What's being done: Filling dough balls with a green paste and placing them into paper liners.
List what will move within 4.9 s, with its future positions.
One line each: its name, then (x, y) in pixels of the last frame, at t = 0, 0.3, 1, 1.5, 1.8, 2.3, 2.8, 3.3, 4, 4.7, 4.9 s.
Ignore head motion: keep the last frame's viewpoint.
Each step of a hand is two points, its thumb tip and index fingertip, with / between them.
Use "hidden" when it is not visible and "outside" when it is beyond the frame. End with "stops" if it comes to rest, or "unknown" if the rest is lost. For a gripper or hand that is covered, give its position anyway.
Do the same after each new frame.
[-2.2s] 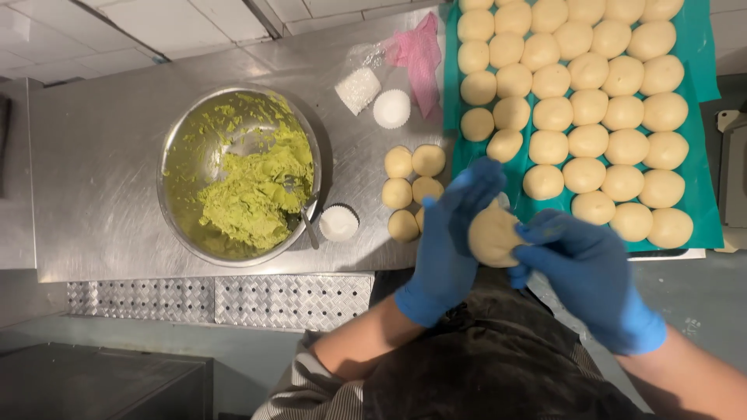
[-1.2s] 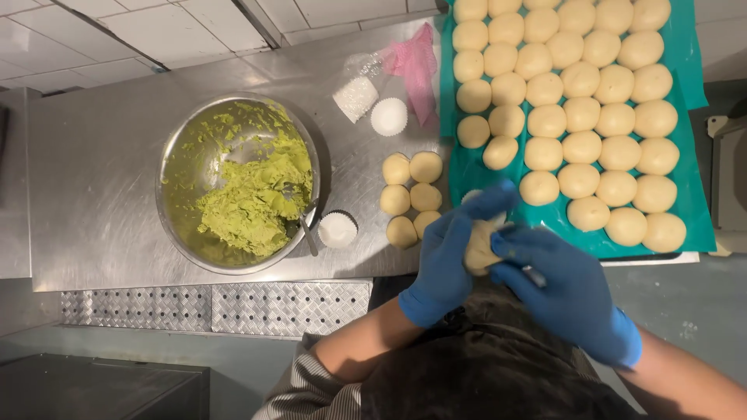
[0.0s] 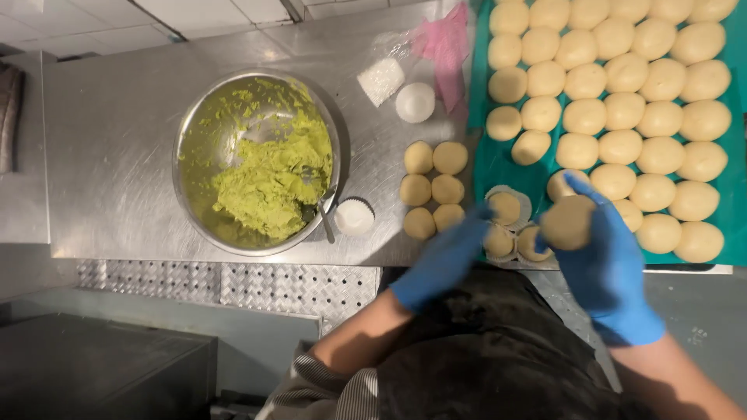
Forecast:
filled dough ball: (568, 223) (575, 254) (427, 120) (405, 166) (439, 162) (481, 210) (552, 205) (599, 186) (592, 195) (572, 199) (572, 199)
pale dough ball: (565, 184) (565, 184) (565, 184) (565, 184) (565, 184) (565, 184) (565, 184) (565, 184) (565, 184) (588, 175) (647, 161)
short stack of white paper liners: (414, 103) (414, 103) (397, 105) (377, 174) (377, 168) (376, 160) stops
white paper liner: hidden hidden hidden hidden (391, 140) (463, 180) (586, 179) (665, 169) (629, 183) (598, 189) (598, 189)
left hand: (476, 232)/(481, 236) (357, 226)/(333, 221) (357, 233)/(342, 218) (385, 177)/(350, 151) (396, 153)/(368, 140) (452, 181)/(459, 163) (491, 186)/(530, 180) (563, 184)/(549, 161) (572, 247)/(562, 230) (553, 244)/(556, 212) (577, 211)/(574, 182)
right hand: (566, 230)/(569, 190) (584, 241)/(563, 221) (404, 107)/(434, 107) (398, 160)/(414, 168) (429, 145)/(448, 155) (488, 200)/(474, 178) (517, 217)/(526, 181) (569, 201)/(581, 160) (568, 199)/(570, 193) (593, 184)/(588, 161) (658, 176)/(660, 155)

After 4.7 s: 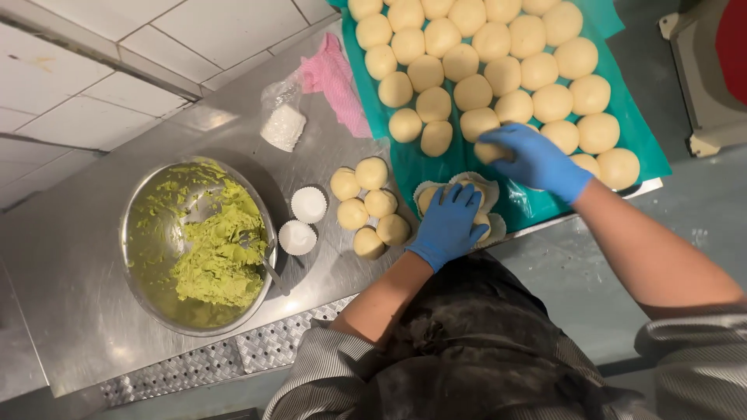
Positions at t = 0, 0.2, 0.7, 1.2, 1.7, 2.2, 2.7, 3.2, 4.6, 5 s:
pale dough ball: (493, 150) (522, 130) (462, 197) (452, 206) (460, 211) (466, 204) (471, 221) (472, 233) (329, 308) (194, 364)
left hand: (487, 224)/(480, 193) (481, 196)/(474, 167) (449, 214)/(431, 178) (433, 219)/(425, 189) (439, 220)/(442, 193) (444, 226)/(438, 197) (446, 230)/(441, 206) (449, 235)/(449, 215) (290, 364)/(269, 285) (158, 383)/(181, 357)
right hand: (498, 159)/(487, 138) (533, 143)/(527, 123) (463, 193)/(467, 178) (460, 200)/(466, 184) (453, 224)/(457, 185) (469, 214)/(468, 198) (462, 230)/(464, 196) (455, 252)/(458, 201) (337, 302)/(330, 288) (252, 315)/(219, 275)

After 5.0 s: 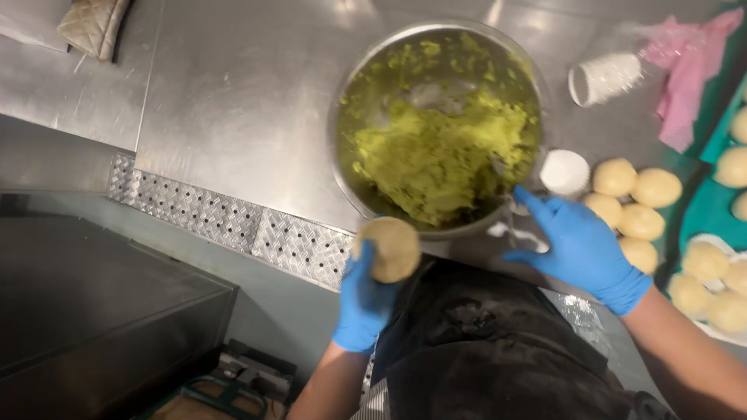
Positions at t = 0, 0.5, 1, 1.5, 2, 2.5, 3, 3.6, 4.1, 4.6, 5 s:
pale dough ball: (388, 249) (322, 216) (346, 204) (359, 201) (363, 206) (364, 197) (332, 173) (326, 187) (335, 188) (357, 191) (353, 192)
metal spoon with black handle: (509, 210) (518, 192) (455, 78) (446, 88) (439, 92) (381, 95) (392, 157) (464, 87) (526, 137) (513, 133) (513, 133)
left hand: (365, 245)/(383, 234) (295, 213)/(315, 203) (319, 195)/(340, 186) (329, 191)/(353, 183) (331, 194)/(358, 189) (329, 186)/(358, 181) (308, 168)/(314, 159) (298, 183)/(323, 173) (322, 188)/(335, 172) (326, 174)/(354, 173) (323, 174)/(350, 173)
right hand: (516, 255)/(521, 194) (517, 228)/(507, 201) (462, 34)/(465, 57) (454, 84)/(463, 75) (453, 65)/(452, 75) (387, 78)/(397, 93) (407, 176)/(401, 174) (498, 79)/(485, 81) (559, 140)/(552, 142) (434, 133)/(392, 121) (419, 154)/(402, 128)

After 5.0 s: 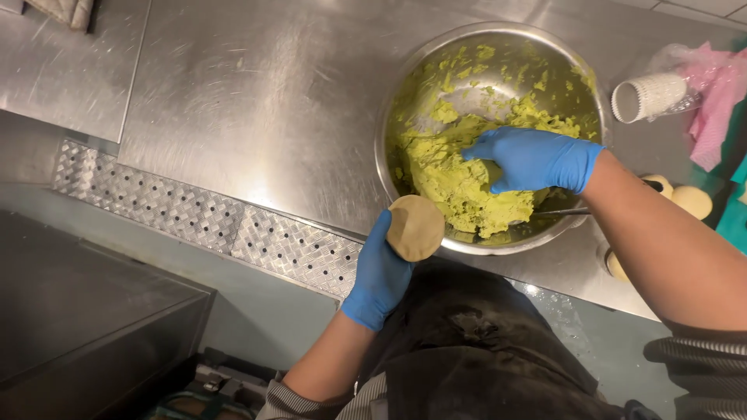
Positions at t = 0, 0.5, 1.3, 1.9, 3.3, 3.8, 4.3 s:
pale dough ball: (414, 228) (432, 216) (485, 233) (438, 228) (403, 211) (541, 251) outside
lump of green paste: (490, 173) (521, 171) (492, 230) (439, 228) (402, 213) (542, 247) outside
left hand: (384, 209)/(404, 204) (400, 200)/(420, 195) (465, 209)/(488, 191) (427, 214)/(427, 195) (390, 208)/(396, 188) (550, 272)/(550, 215) outside
right hand: (496, 189)/(470, 158) (515, 195)/(517, 156) (490, 250)/(486, 207) (494, 183)/(491, 138) (437, 124)/(438, 128) (586, 273)/(578, 257) outside

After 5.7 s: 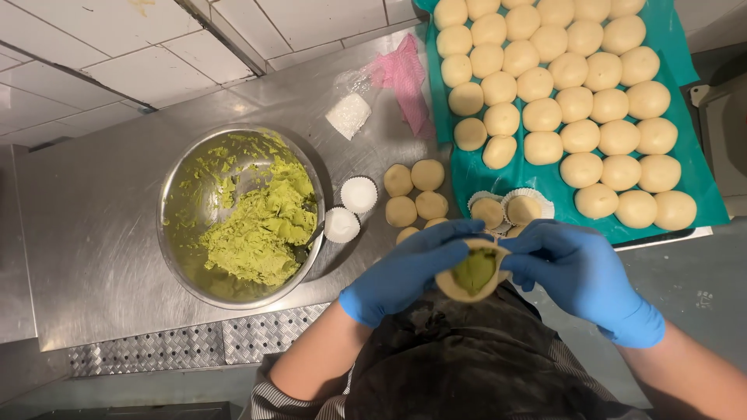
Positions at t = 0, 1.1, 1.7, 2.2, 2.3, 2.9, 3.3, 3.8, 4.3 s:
pale dough ball: (472, 270) (467, 262) (471, 262) (477, 274) (475, 261) (478, 295) (466, 280) (467, 309) (440, 263)
lump of green paste: (474, 271) (468, 259) (471, 258) (480, 264) (479, 252) (484, 288) (473, 281) (471, 311) hidden
left hand: (465, 249)/(476, 227) (477, 261)/(490, 233) (469, 263)/(487, 230) (475, 272)/(491, 238) (477, 265)/(490, 234) (477, 286)/(498, 255) (468, 269)/(479, 238) (463, 281)/(493, 278) (390, 216)/(459, 194)
right hand: (511, 268)/(505, 258) (502, 277)/(499, 261) (499, 268)/(500, 258) (500, 279)/(498, 265) (500, 264)/(499, 248) (499, 301)/(483, 255) (484, 299)/(490, 290) (481, 336)/(481, 309) (460, 268)/(457, 250)

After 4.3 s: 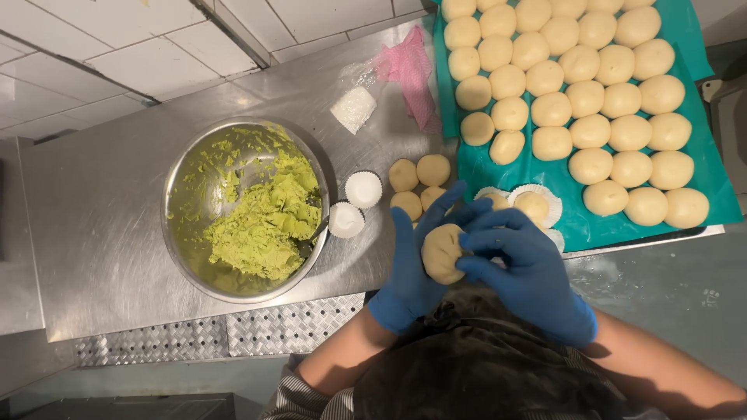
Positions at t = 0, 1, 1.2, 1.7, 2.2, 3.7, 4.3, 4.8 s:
pale dough ball: (445, 253) (437, 252) (449, 251) (457, 251) (456, 244) (503, 211) (502, 236) (461, 223)
white paper liner: hidden hidden hidden hidden hidden hidden (391, 180) (436, 202)
left hand: (394, 207)/(463, 185) (404, 210)/(466, 211) (414, 208)/(469, 206) (415, 206)/(476, 203) (397, 206)/(466, 199) (368, 186)/(358, 168) (370, 187)/(364, 168) (438, 219)/(431, 185)
right hand: (464, 259)/(462, 240) (460, 286)/(447, 254) (478, 268)/(466, 255) (481, 265)/(480, 254) (482, 263)/(482, 243) (512, 198)/(492, 183) (490, 204)/(479, 206) (476, 224)/(461, 192)

